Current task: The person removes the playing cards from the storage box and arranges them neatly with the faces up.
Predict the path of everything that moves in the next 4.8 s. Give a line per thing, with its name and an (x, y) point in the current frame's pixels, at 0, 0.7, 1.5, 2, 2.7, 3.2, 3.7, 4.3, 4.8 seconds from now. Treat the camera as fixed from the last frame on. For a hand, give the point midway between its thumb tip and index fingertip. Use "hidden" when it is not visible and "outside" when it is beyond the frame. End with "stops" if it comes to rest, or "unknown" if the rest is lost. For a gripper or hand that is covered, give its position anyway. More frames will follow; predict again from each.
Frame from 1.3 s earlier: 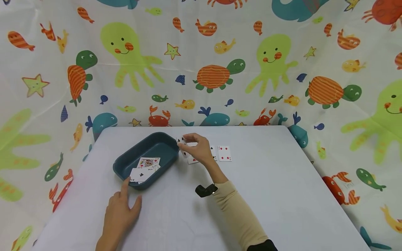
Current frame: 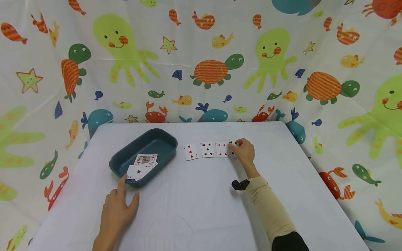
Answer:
right hand: (230, 144) (233, 148) (225, 140) (196, 134) (163, 141) (138, 159) (129, 170) (127, 173) (127, 173)

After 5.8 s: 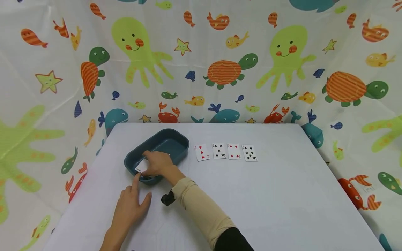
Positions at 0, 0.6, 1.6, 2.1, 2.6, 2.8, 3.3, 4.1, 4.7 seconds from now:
ace of clubs card: (143, 167) (143, 157) (183, 153) (200, 162) (204, 168) stops
right hand: (138, 164) (140, 156) (181, 153) (196, 165) (202, 169) (202, 170) (202, 170) (201, 169) (188, 157)

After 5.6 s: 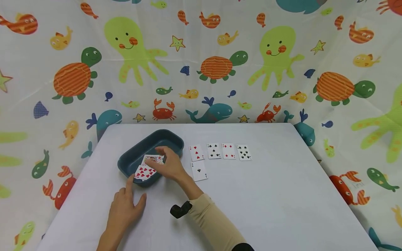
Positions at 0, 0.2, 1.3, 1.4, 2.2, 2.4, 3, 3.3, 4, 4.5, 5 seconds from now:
ten of hearts card: (145, 173) (145, 173) (142, 171) (141, 171) (139, 173) (139, 174) (140, 172) (139, 172) (144, 172) (145, 169) (146, 163)
right hand: (147, 155) (141, 157) (131, 169) (130, 170) (132, 172) (133, 172) (132, 171) (133, 171) (134, 164) (135, 158) (137, 150)

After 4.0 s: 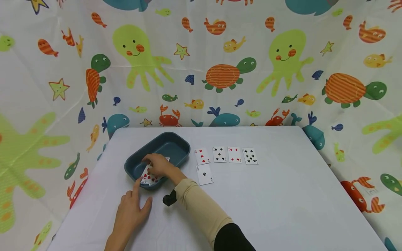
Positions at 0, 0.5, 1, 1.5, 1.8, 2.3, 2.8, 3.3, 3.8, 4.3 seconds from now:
ten of hearts card: (150, 176) (151, 172) (151, 167) (160, 161) (172, 159) (200, 160) (218, 169) (222, 175) stops
right hand: (140, 167) (141, 161) (143, 154) (154, 147) (168, 145) (200, 146) (220, 157) (223, 164) stops

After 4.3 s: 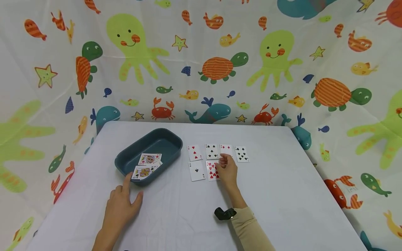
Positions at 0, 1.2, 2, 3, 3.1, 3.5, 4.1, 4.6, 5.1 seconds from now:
black-suit face card: (143, 172) (143, 172) (143, 172) (139, 170) (139, 171) (138, 169) (139, 170) (138, 169) (138, 166)
right hand: (215, 160) (168, 154) (135, 161) (134, 169) (133, 170) (133, 170) (133, 169) (134, 171) (133, 167)

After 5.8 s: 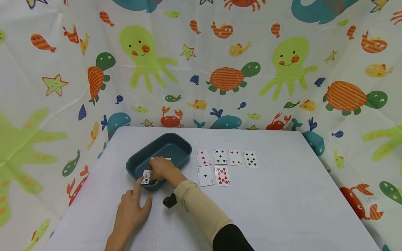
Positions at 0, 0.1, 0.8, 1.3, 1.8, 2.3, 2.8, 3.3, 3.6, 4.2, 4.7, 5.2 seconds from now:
black-suit face card: (147, 177) (147, 177) (147, 181) (148, 181) (149, 184) (148, 182) (150, 173) (154, 180) (149, 181) (157, 176) (156, 172) (155, 169)
red-suit face card: (165, 159) (165, 159) hidden hidden hidden hidden hidden (157, 171) (155, 172) hidden hidden hidden
right hand: (145, 177) (145, 177) (146, 182) (146, 182) (148, 183) (146, 181) (146, 174) (147, 171) (149, 180) (151, 166) (151, 173) (149, 171)

